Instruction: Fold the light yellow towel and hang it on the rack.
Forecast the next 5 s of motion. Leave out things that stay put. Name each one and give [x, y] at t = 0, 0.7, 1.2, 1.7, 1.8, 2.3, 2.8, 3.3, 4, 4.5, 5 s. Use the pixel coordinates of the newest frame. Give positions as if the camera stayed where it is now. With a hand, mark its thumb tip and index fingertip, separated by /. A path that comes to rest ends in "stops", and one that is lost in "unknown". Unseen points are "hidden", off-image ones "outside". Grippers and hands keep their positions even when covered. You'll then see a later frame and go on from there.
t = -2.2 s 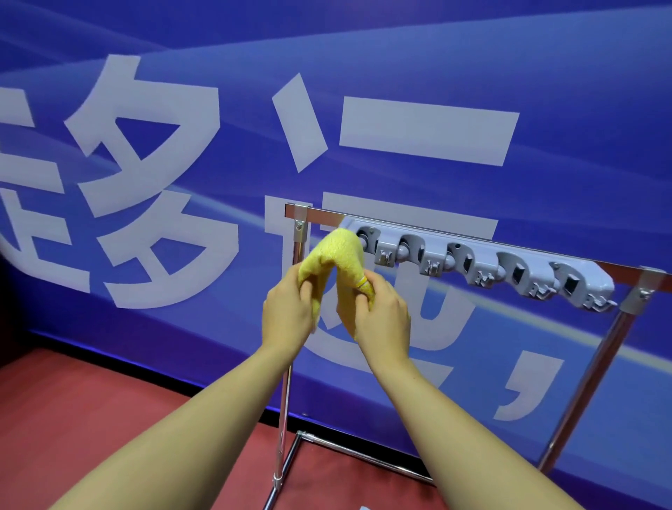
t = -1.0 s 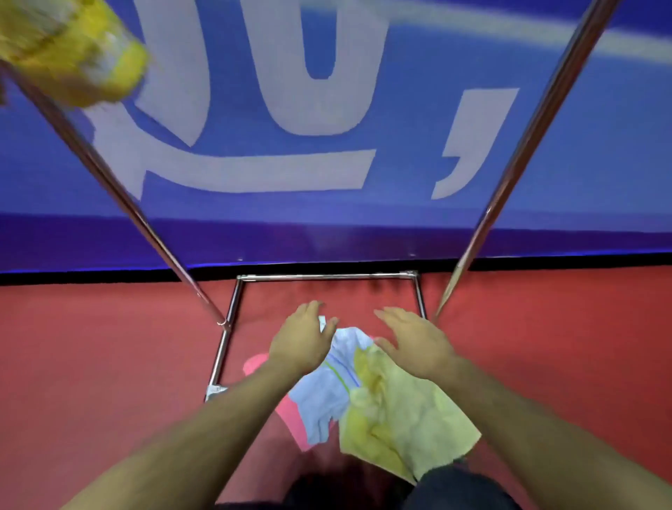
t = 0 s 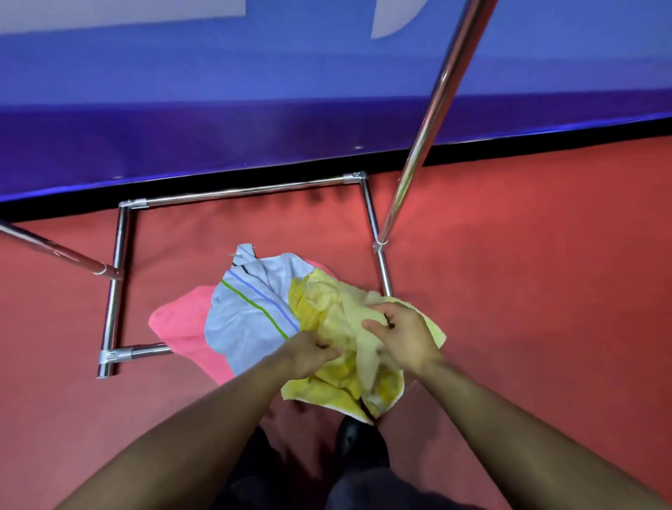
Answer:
left hand: [343, 347]/[319, 358] [406, 332]/[432, 305] unknown

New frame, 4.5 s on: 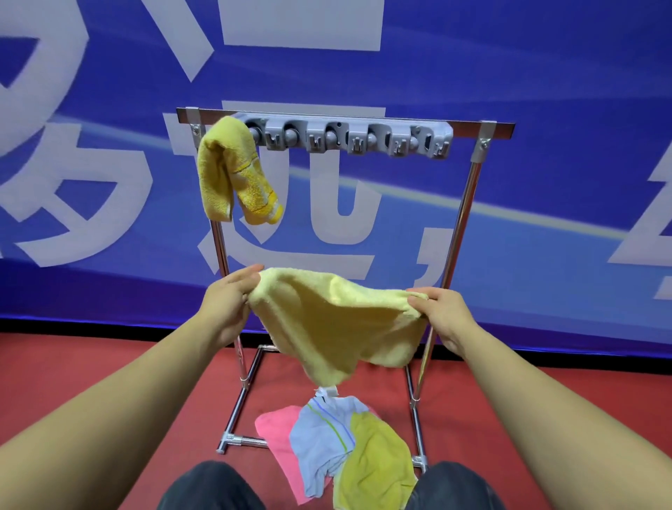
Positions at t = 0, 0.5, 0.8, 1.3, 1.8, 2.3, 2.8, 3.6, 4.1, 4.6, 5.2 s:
light yellow towel: [336, 321] [337, 325] [340, 326] [337, 318] [336, 296] [335, 316] [335, 317] [331, 309] [333, 317] [332, 314] [327, 329]
left hand: [259, 280]/[264, 270] [255, 272]/[257, 262] [264, 292]/[277, 273] [258, 267]/[255, 254] [253, 252]/[249, 239] [252, 257]/[249, 244] [252, 269]/[254, 272] [252, 270]/[255, 276] [254, 281]/[250, 273] [249, 270]/[245, 278] [236, 279]/[238, 286]
right hand: [410, 300]/[405, 292] [414, 288]/[414, 277] [426, 278]/[418, 279] [416, 291]/[415, 278] [424, 270]/[423, 275] [436, 268]/[425, 263] [436, 276]/[426, 269] [438, 277]/[430, 263] [414, 307]/[417, 302] [419, 286]/[424, 292] [423, 290]/[421, 293]

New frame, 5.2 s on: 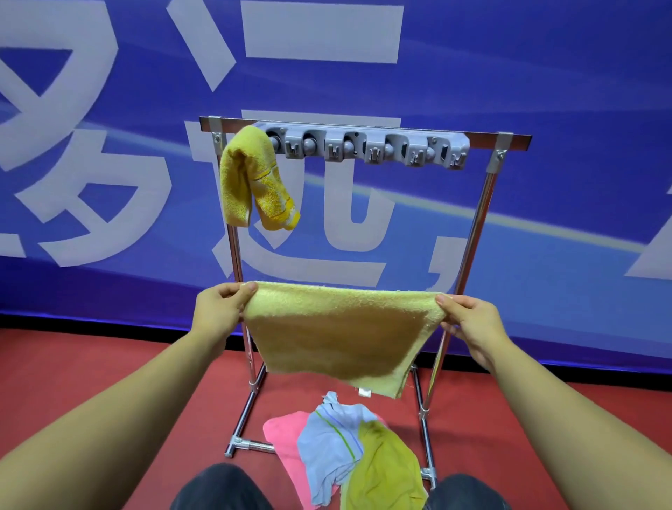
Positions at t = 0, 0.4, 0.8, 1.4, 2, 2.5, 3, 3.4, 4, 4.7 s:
light yellow towel: [341, 334] [341, 372] [350, 382] [357, 403] [377, 363] [362, 362] [375, 362] [365, 361] [373, 373] [370, 379]
left hand: [254, 283]/[255, 290] [280, 324]/[276, 332] [331, 333]/[338, 334] [361, 333]/[364, 331] [337, 342]/[341, 332] [350, 363]/[352, 352] [348, 356]/[335, 363] [348, 350]/[337, 345] [354, 367]/[370, 350] [356, 366]/[354, 344]
right hand: [438, 298]/[436, 302] [405, 330]/[409, 332] [374, 334]/[373, 333] [367, 330]/[362, 328] [378, 315]/[372, 316] [378, 314]/[374, 312] [400, 321]/[395, 321] [404, 322]/[401, 322] [401, 328]/[399, 329] [376, 344]/[374, 343]

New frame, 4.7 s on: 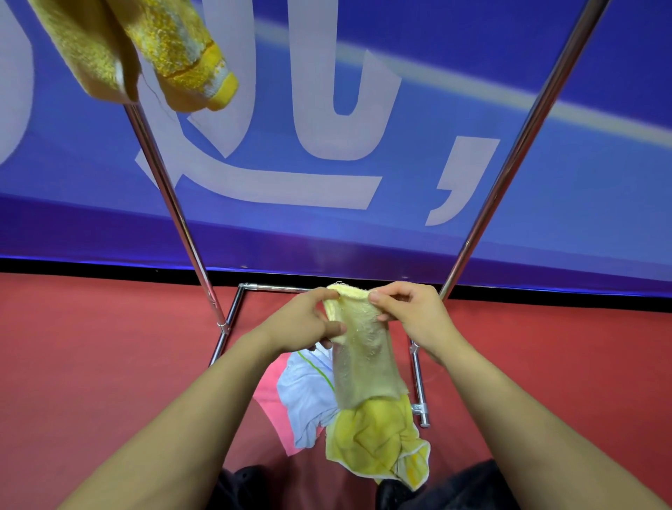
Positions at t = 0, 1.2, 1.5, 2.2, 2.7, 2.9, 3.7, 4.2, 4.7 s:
light yellow towel: [362, 345] [338, 345] [342, 345] [344, 323] [351, 329] [347, 317] [339, 290] [326, 314] [343, 353]
left hand: [344, 329]/[340, 295] [316, 306]/[339, 300] [341, 299]/[326, 292] [361, 291]/[355, 266] [362, 279]/[360, 272] [361, 272]/[359, 265] [348, 219]/[346, 210] [305, 230]/[304, 229] [322, 272]/[314, 260]
right hand: [373, 297]/[369, 296] [340, 318]/[347, 308] [361, 294]/[365, 291] [369, 267]/[372, 260] [348, 305]/[360, 267] [336, 324]/[340, 309] [325, 364]/[326, 344] [328, 351]/[332, 290] [337, 326]/[338, 264]

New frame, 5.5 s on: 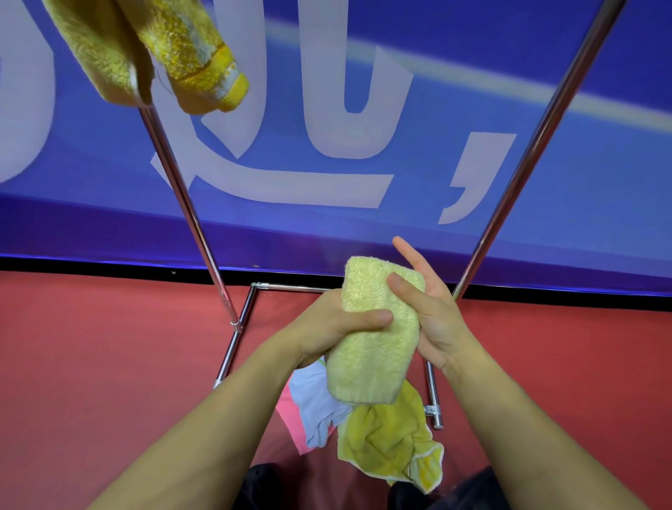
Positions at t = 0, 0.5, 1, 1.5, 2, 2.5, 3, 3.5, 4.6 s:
light yellow towel: [375, 331] [352, 330] [377, 336] [382, 333] [356, 289] [350, 247] [308, 116] outside [227, 6]
left hand: [393, 317]/[392, 301] [365, 323]/[367, 306] [381, 355]/[387, 333] [385, 341]/[389, 322] [356, 311]/[367, 273] [346, 244]/[352, 225] [251, 72]/[288, 122] outside [198, 37]/[230, 40]
right hand: [386, 280]/[391, 241] [387, 272]/[396, 252] [380, 282]/[385, 288] [390, 275]/[391, 274] [363, 276]/[354, 277] [356, 248]/[350, 232] [335, 83]/[324, 61] outside [227, 43]/[238, 4]

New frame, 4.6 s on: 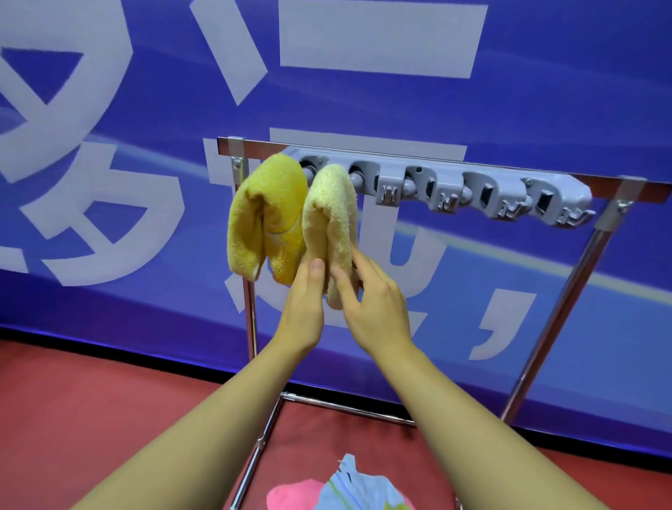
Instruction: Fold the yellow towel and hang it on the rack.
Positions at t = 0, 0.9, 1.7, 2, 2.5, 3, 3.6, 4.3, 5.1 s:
light yellow towel: [330, 226] hidden hidden hidden [324, 255] stops
yellow towel with white trim: outside outside outside [474, 486] outside [392, 491] outside outside [453, 493]
left hand: [318, 260]/[331, 251] outside/[382, 494] outside [411, 496]/[423, 500] [383, 420]/[378, 432] [378, 393]/[381, 396] [384, 404]/[384, 410] [383, 406]/[412, 425] [367, 410]/[416, 472]
right hand: [337, 267]/[344, 240] outside outside outside [440, 464]/[458, 465] [405, 442]/[392, 464] [425, 416]/[386, 431] [408, 435]/[407, 391] [426, 437]/[418, 392]

